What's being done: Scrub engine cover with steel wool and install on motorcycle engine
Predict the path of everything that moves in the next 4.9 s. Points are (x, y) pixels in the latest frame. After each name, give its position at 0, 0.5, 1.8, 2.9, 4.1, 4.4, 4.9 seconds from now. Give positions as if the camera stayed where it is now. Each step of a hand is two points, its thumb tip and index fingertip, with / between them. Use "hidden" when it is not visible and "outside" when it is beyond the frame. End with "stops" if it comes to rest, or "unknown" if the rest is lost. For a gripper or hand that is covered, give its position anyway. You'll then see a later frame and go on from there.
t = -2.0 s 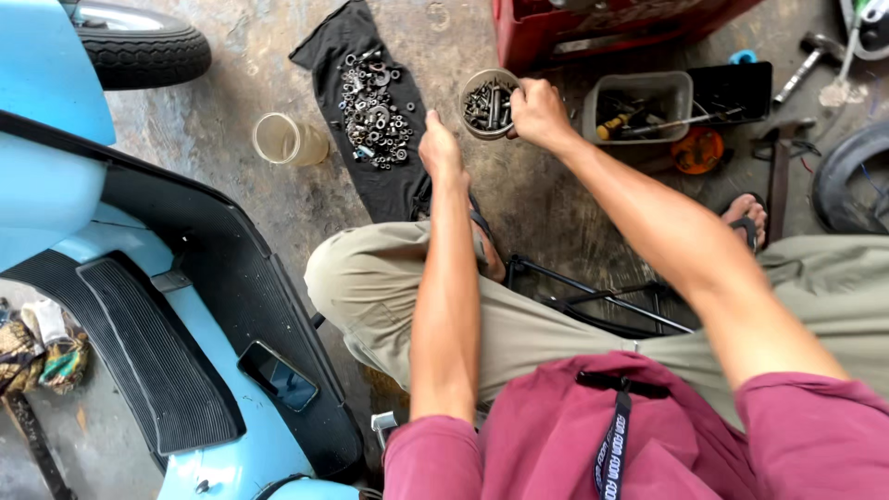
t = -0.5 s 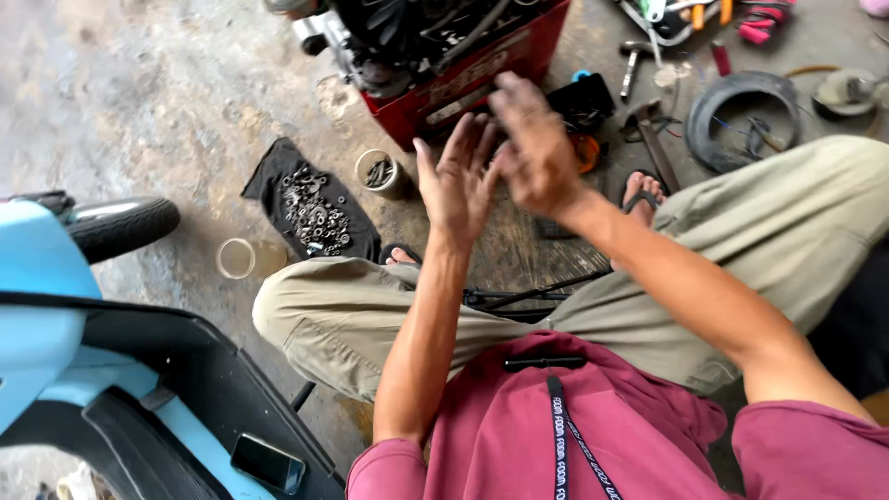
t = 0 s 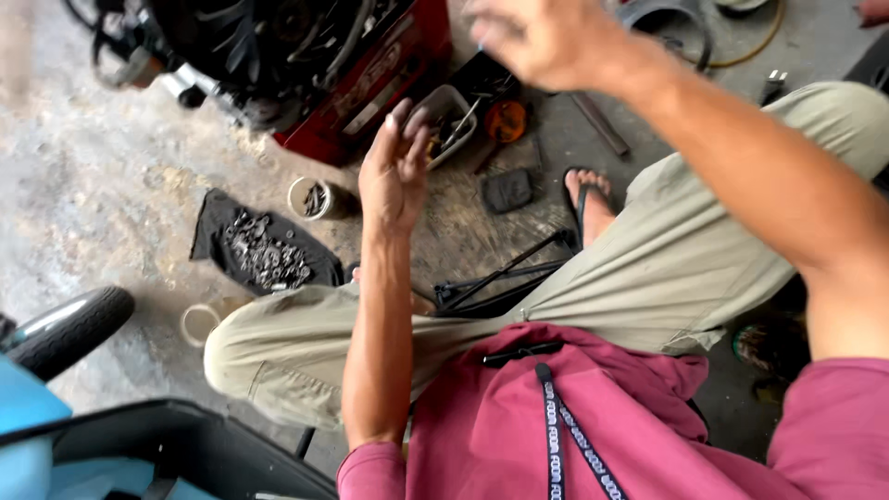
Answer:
black ring-shaped engine fan cover: (667, 28) (667, 28) outside (434, 103) (400, 115) (411, 76) (415, 89)
left hand: (394, 121)/(408, 105) (512, 68)/(531, 75) outside (316, 98)/(348, 94) (300, 122)/(331, 106) (315, 124)/(342, 119) (317, 134)/(340, 129)

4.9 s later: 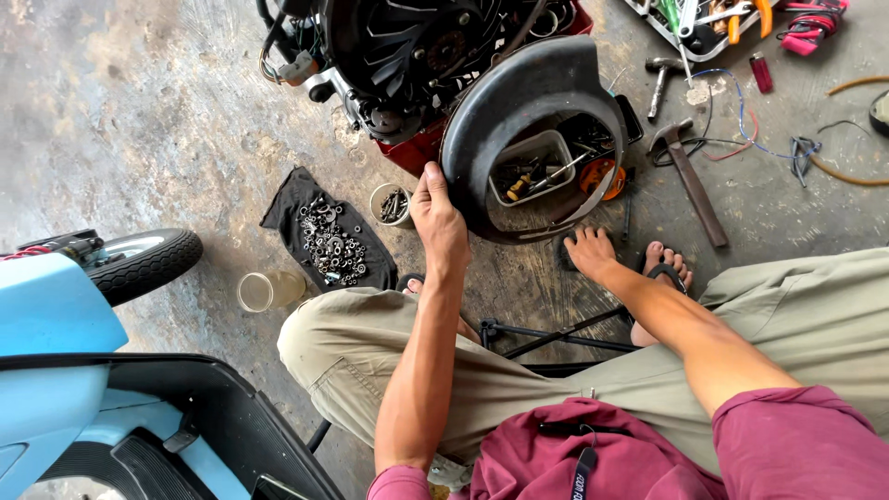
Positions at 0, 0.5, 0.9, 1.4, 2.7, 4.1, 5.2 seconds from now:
black ring-shaped engine fan cover: (531, 136) (512, 169) (526, 169) (512, 145) (541, 147) (541, 158) (488, 158)
dark gray steel wool pad: (569, 251) (589, 209) (626, 168) (590, 110) (482, 177) (479, 186) (489, 147)
left hand: (431, 166)/(455, 166) (426, 178)/(447, 174) (435, 176)/(459, 177) (425, 178)/(451, 185) (427, 188)/(455, 208) (454, 202)/(468, 220) (439, 156)/(465, 168)
right hand: (579, 255)/(570, 238) (584, 222)/(578, 206) (643, 159)/(621, 153) (591, 151)/(613, 79) (499, 209)/(483, 181) (503, 218)/(490, 171) (498, 199)/(477, 149)

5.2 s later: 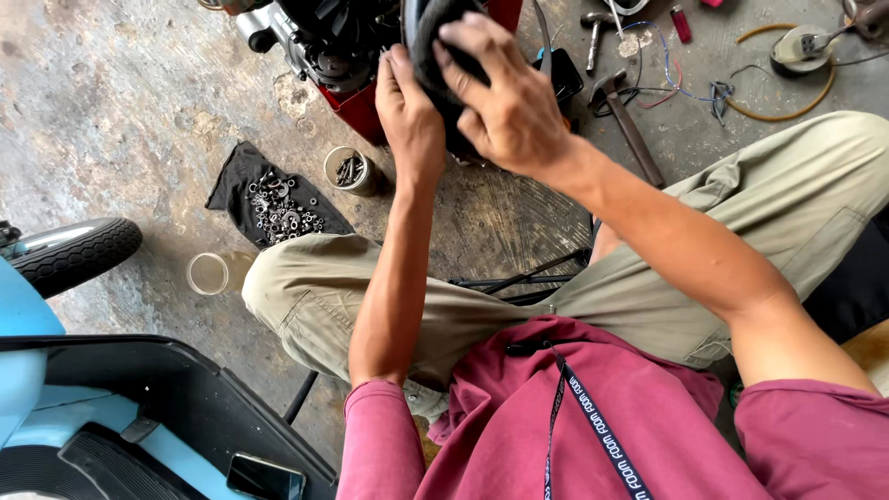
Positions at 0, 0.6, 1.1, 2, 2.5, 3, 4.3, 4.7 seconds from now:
black ring-shaped engine fan cover: (447, 56) (472, 40) (459, 31) (465, 21) (458, 16) (443, 22) (417, 14) (446, 30)
dark gray steel wool pad: (447, 42) (530, 78) (533, 97) (647, 18) (532, 95) (559, 49) (572, 61) (627, 30)
left hand: (399, 53)/(425, 70) (414, 33)/(442, 47) (371, 20)/(405, 19) (343, 61)/(363, 69) (359, 39)/(383, 68) (354, 74)/(367, 65) (326, 101)/(339, 102) (356, 110)/(368, 113)
right hand: (461, 94)/(436, 42) (542, 147)/(519, 114) (550, 144)/(522, 120) (649, 77)/(664, 6) (542, 139)/(518, 103) (550, 117)/(560, 75) (590, 65)/(583, 30) (646, 36)/(649, 3)

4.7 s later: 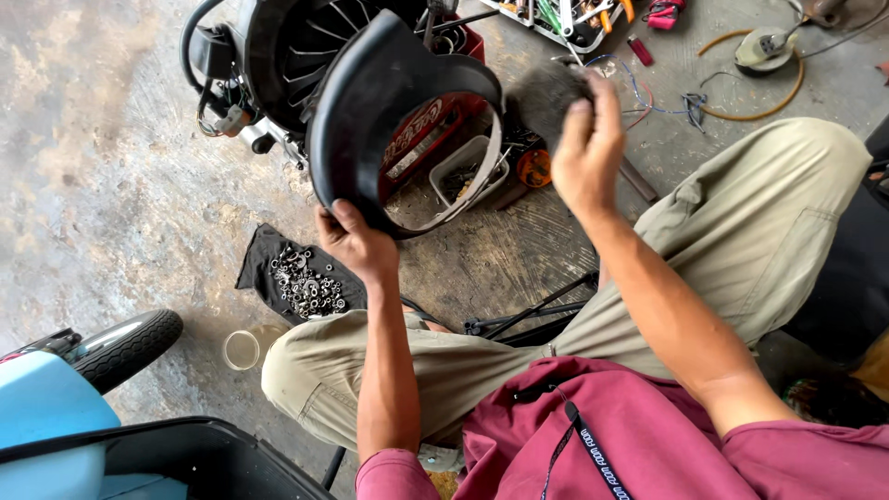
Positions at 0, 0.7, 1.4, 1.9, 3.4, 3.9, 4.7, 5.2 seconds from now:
black ring-shaped engine fan cover: (400, 125) (429, 136) (436, 140) (420, 146) (434, 173) (428, 173) (437, 166) (444, 161)
dark gray steel wool pad: (549, 100) (465, 95) (487, 84) (426, 120) (423, 149) (427, 133) (543, 54) (513, 93)
left hand: (334, 204)/(348, 202) (394, 206)/(400, 213) (394, 204)/(404, 213) (387, 205)/(391, 227) (430, 200)/(412, 223) (431, 199)/(408, 218) (394, 228)/(378, 250) (387, 208)/(357, 191)
right hand: (565, 103)/(562, 77) (462, 108)/(461, 97) (471, 88)/(469, 78) (449, 133)/(421, 129) (437, 171)/(423, 169) (436, 164)/(420, 163) (549, 48)/(546, 39) (490, 95)/(499, 89)

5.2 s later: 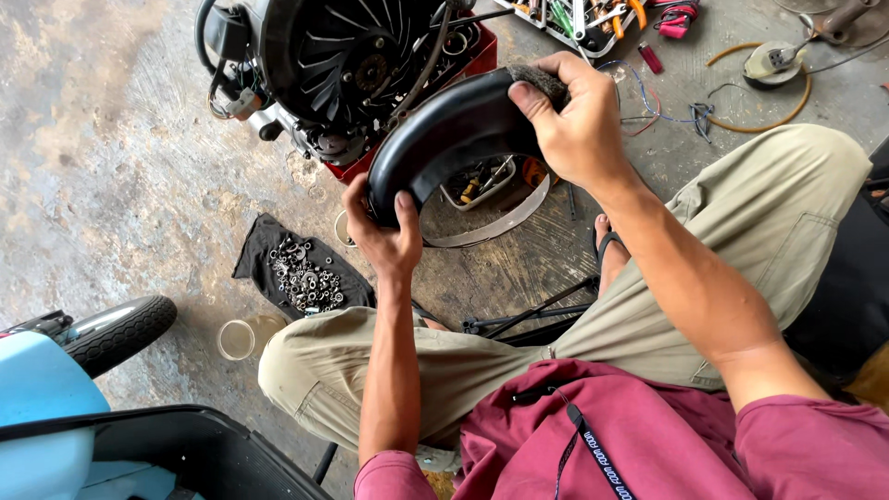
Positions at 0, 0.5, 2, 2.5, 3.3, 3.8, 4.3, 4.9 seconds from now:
black ring-shaped engine fan cover: (461, 150) (446, 167) (425, 156) (505, 170) (482, 167) (461, 168) (469, 165) (460, 163)
dark gray steel wool pad: (536, 83) (517, 56) (570, 126) (548, 153) (539, 138) (531, 163) (572, 108) (509, 154)
left hand: (401, 195)/(371, 177) (385, 194)/(344, 147) (378, 193)/(354, 161) (476, 188)/(474, 155) (488, 195)/(486, 204) (484, 188)/(475, 198) stops
right hand: (514, 85)/(522, 79) (517, 56)/(510, 31) (588, 107)/(579, 86) (529, 132)/(522, 132) (555, 149)/(529, 136) (539, 177)/(532, 161) (587, 112)/(562, 104) (523, 164)/(505, 146)

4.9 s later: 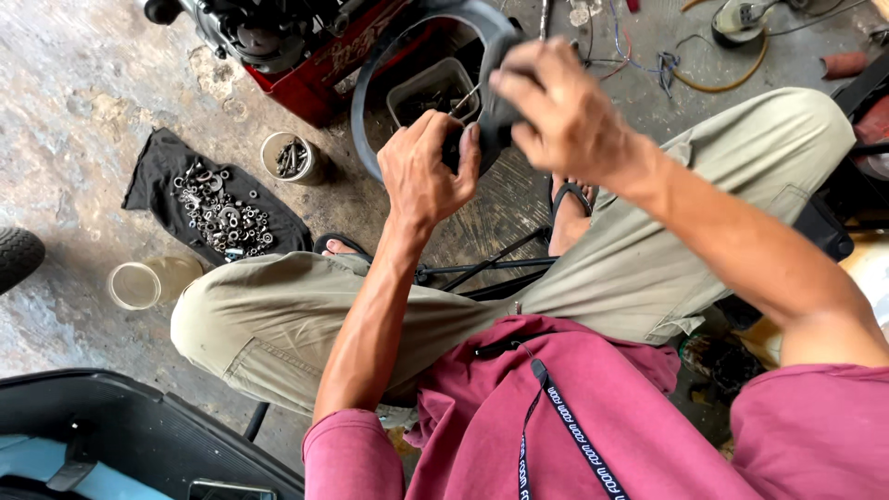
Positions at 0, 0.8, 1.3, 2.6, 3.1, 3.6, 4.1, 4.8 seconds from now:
black ring-shaped engine fan cover: (439, 90) (435, 92) (444, 116) (441, 113) (396, 99) (406, 97) (399, 89) (403, 104)
dark gray steel wool pad: (503, 86) (579, 36) (526, 109) (504, 90) (500, 124) (490, 103) (487, 123) (480, 91)
left hand: (473, 128)/(458, 139) (463, 133)/(452, 145) (467, 129)/(459, 143) (438, 75)/(442, 103) (416, 73)/(426, 107) (398, 62)/(414, 96) (398, 71)/(409, 106) (408, 79)/(423, 108)
right hand: (517, 102)/(501, 75) (606, 43)/(558, 16) (535, 127)/(523, 108) (526, 121)/(491, 80) (491, 176)/(465, 133) (475, 154)/(451, 99) (477, 179)/(458, 129) (470, 139)/(445, 83)

